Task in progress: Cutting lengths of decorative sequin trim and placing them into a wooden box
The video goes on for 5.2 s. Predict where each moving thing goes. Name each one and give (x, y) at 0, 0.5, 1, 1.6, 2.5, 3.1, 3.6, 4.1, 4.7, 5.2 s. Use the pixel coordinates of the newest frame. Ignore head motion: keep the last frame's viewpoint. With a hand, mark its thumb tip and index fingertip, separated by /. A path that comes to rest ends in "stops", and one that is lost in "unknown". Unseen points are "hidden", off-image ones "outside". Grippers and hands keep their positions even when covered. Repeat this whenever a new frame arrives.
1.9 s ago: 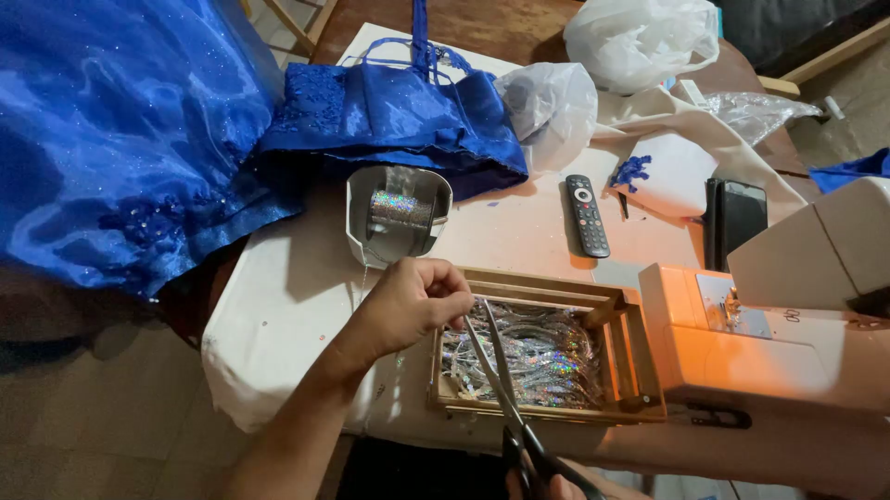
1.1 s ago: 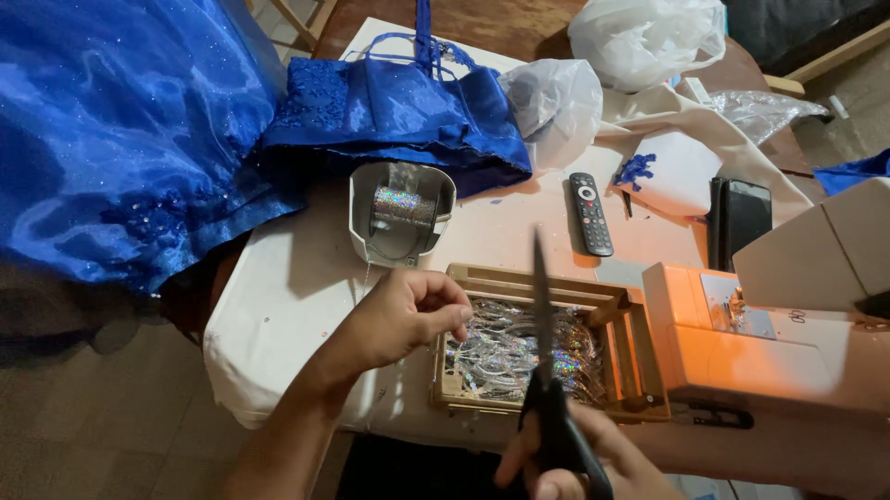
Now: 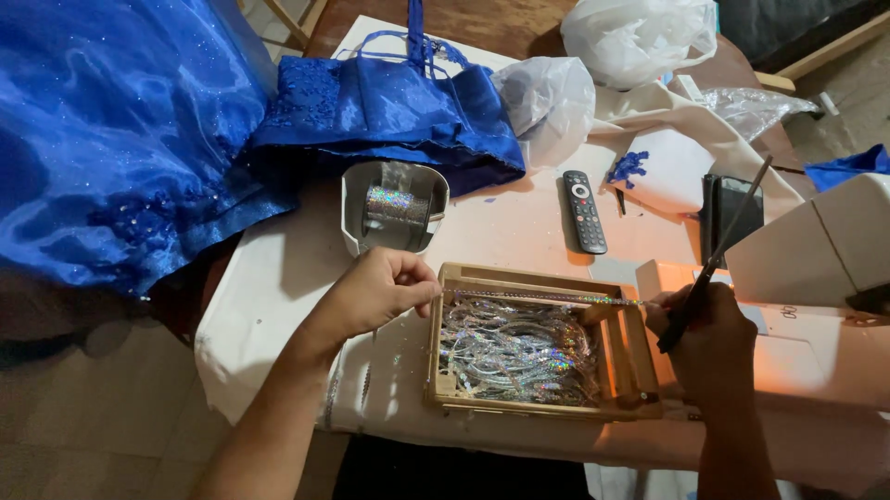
black-handled scissors: (705, 275) (705, 289) (503, 409) (492, 388) (570, 309) (706, 275) (709, 287) (497, 408) (487, 390) (580, 310)
silver sequin trim strand: (535, 294) (459, 299) (471, 308) (471, 311) (503, 340) (536, 298) (458, 300) (467, 307) (467, 310) (499, 346)
left hand: (440, 291)/(437, 301) (442, 296)/(441, 305) (465, 307)/(465, 314) (469, 307)/(467, 317) (503, 339)/(502, 350) (439, 295)/(436, 307) (443, 296)/(439, 307) (465, 306)/(460, 311) (467, 306)/(462, 316) (498, 347)/(494, 357)
right hand: (648, 311)/(677, 305) (666, 360)/(662, 339) (535, 462)/(495, 483) (497, 424)/(490, 462) (509, 350)/(526, 340) (648, 315)/(673, 307) (644, 333)/(666, 330) (523, 455)/(492, 481) (495, 425)/(481, 463) (508, 359)/(537, 345)

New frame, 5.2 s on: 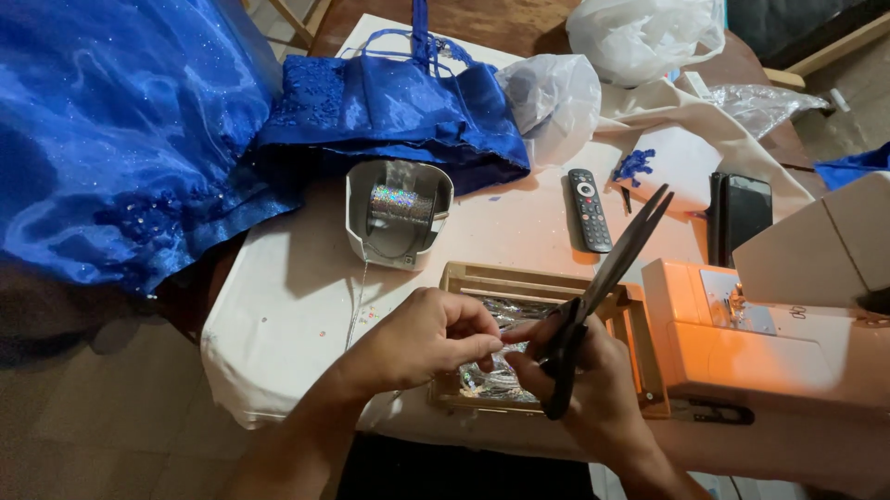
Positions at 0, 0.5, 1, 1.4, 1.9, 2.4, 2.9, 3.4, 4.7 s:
black-handled scissors: (584, 308) (576, 306) (622, 294) (719, 275) (716, 287) (504, 400) (493, 392) (591, 302) (584, 356)
silver sequin trim strand: (502, 344) (501, 345) (520, 331) (542, 300) (462, 300) (474, 312) (471, 309) (489, 324) (466, 317)
left hand: (501, 346)/(497, 356) (499, 345)/(496, 353) (490, 336)/(486, 346) (442, 292)/(439, 302) (443, 295)/(441, 305) (467, 312)/(466, 320) (471, 305)/(466, 317) (486, 322)/(488, 330) (465, 316)/(463, 326)
right hand: (511, 358)/(541, 344) (508, 354)/(526, 343) (553, 341)/(572, 323) (656, 318)/(682, 307) (678, 357)/(679, 335) (529, 444)/(491, 468) (495, 426)/(502, 491) (516, 365)/(546, 350) (610, 410)/(574, 430)

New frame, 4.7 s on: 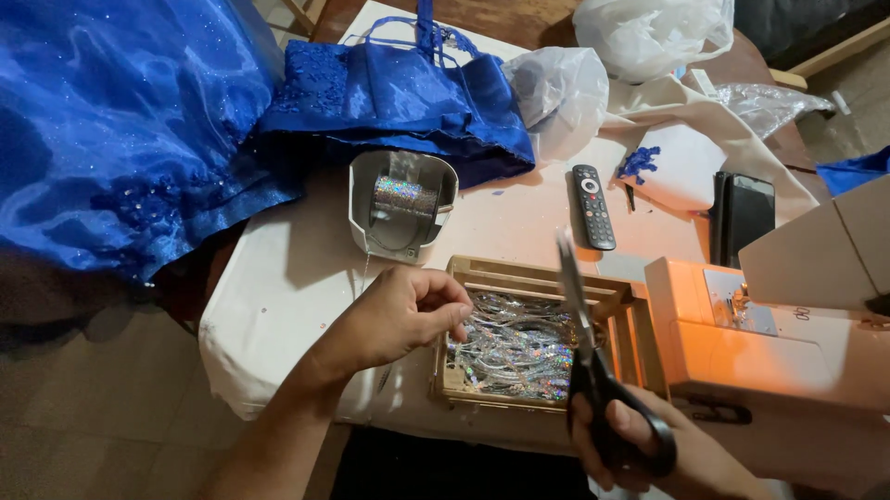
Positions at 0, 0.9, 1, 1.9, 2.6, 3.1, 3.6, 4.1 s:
black-handled scissors: (590, 354) (620, 312) (613, 311) (713, 274) (712, 267) (713, 310) (512, 394) (501, 372)
silver sequin trim strand: (471, 312) (508, 330) (514, 332) (548, 293) (552, 293) (473, 293) (487, 310) (486, 313)
left hand: (470, 311)/(468, 321) (507, 332)/(503, 342) (514, 334)/(511, 343) (455, 286)/(454, 294) (450, 287)/(449, 292) (458, 289)/(460, 295) (488, 311)/(484, 315) (478, 312)/(479, 317)
right hand: (616, 409)/(577, 428) (535, 367)/(559, 358) (528, 353)/(552, 343) (658, 317)/(678, 307) (656, 315)/(676, 310) (687, 370)/(662, 364) (540, 414)/(498, 447) (518, 398)/(487, 442)

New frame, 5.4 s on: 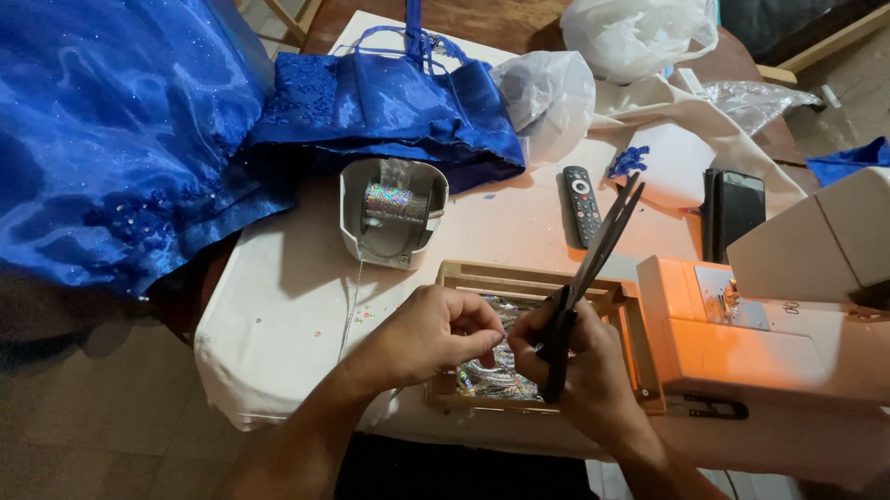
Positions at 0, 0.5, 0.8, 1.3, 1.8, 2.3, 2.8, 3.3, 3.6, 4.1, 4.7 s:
black-handled scissors: (572, 301) (664, 280) (699, 263) (698, 259) (532, 418) (495, 380) (548, 350) (572, 302) (608, 290) (632, 287) (544, 292)
silver sequin trim strand: (506, 336) (527, 313) (541, 295) (540, 295) (466, 297) (477, 317) (475, 315) (499, 339) (512, 326) (489, 311) (495, 322)
left hand: (500, 337)/(500, 347) (470, 319)/(469, 325) (445, 293)/(442, 301) (437, 292)/(434, 298) (457, 297)/(457, 300) (472, 318)/(470, 324) (471, 316)/(473, 322) (496, 339)/(495, 348) (484, 331)/(482, 338) (479, 309)/(475, 314) (491, 322)/(489, 327)
right hand: (518, 346)/(535, 332) (601, 318)/(633, 305) (646, 308)/(665, 299) (647, 310)/(666, 304) (592, 462)/(541, 459) (516, 427)/(489, 465) (514, 435)/(527, 414) (507, 346)/(523, 336) (550, 340)/(569, 320) (592, 332)/(608, 325) (502, 342)/(523, 322)

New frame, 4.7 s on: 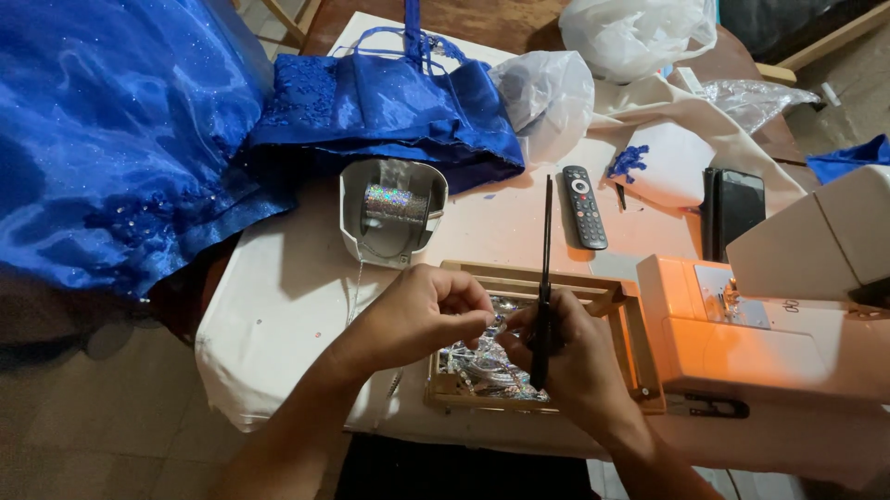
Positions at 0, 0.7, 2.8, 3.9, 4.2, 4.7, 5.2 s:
black-handled scissors: (544, 292) (632, 285) hidden (566, 289) (558, 286) (680, 263) (699, 263)
silver sequin trim strand: (495, 322) (524, 304) (469, 301) (500, 337) (503, 334) (528, 301) (542, 292)
left hand: (491, 322)/(489, 328) (469, 305)/(464, 314) (464, 301)/(461, 308) (496, 339)/(495, 347) (511, 336)/(499, 347) (462, 304)/(464, 308) (441, 288)/(437, 296)
right hand: (502, 342)/(523, 323) (612, 318)/(621, 303) unknown

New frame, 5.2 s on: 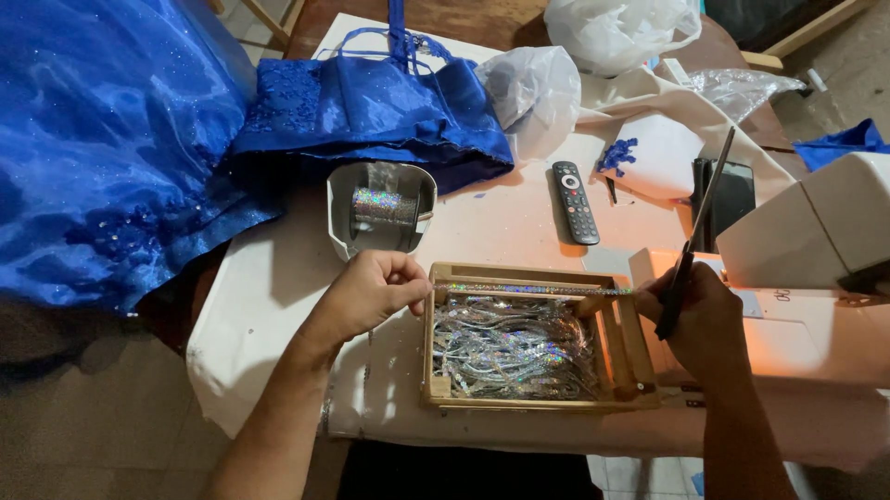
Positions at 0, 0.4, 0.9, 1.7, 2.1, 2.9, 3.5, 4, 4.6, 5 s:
black-handled scissors: (687, 253) (648, 340) (492, 396) (538, 351) (570, 295) (576, 289) (663, 272) (682, 266) (696, 257) (689, 252)
silver sequin trim strand: (531, 289) (450, 296) (464, 315) (461, 316) (491, 345) (498, 340) (526, 309) (533, 301) (535, 292) (530, 289)
left hand: (430, 289)/(426, 297) (437, 291)/(437, 300) (459, 314)/(456, 321) (458, 316)/(458, 320) (490, 344)/(483, 352) (488, 346)/(483, 351) (455, 314)/(454, 321) (446, 302)/(442, 308) (433, 291)/(433, 295) (428, 288)/(425, 295)
right hand: (639, 301)/(655, 297) (670, 415)/(617, 383) (516, 424)/(501, 475) (519, 439)/(506, 420) (501, 352)/(513, 339) (513, 351)/(538, 329) (612, 321)/(624, 308) (661, 287)/(648, 303) (645, 310)/(661, 295) (634, 300)/(654, 294)

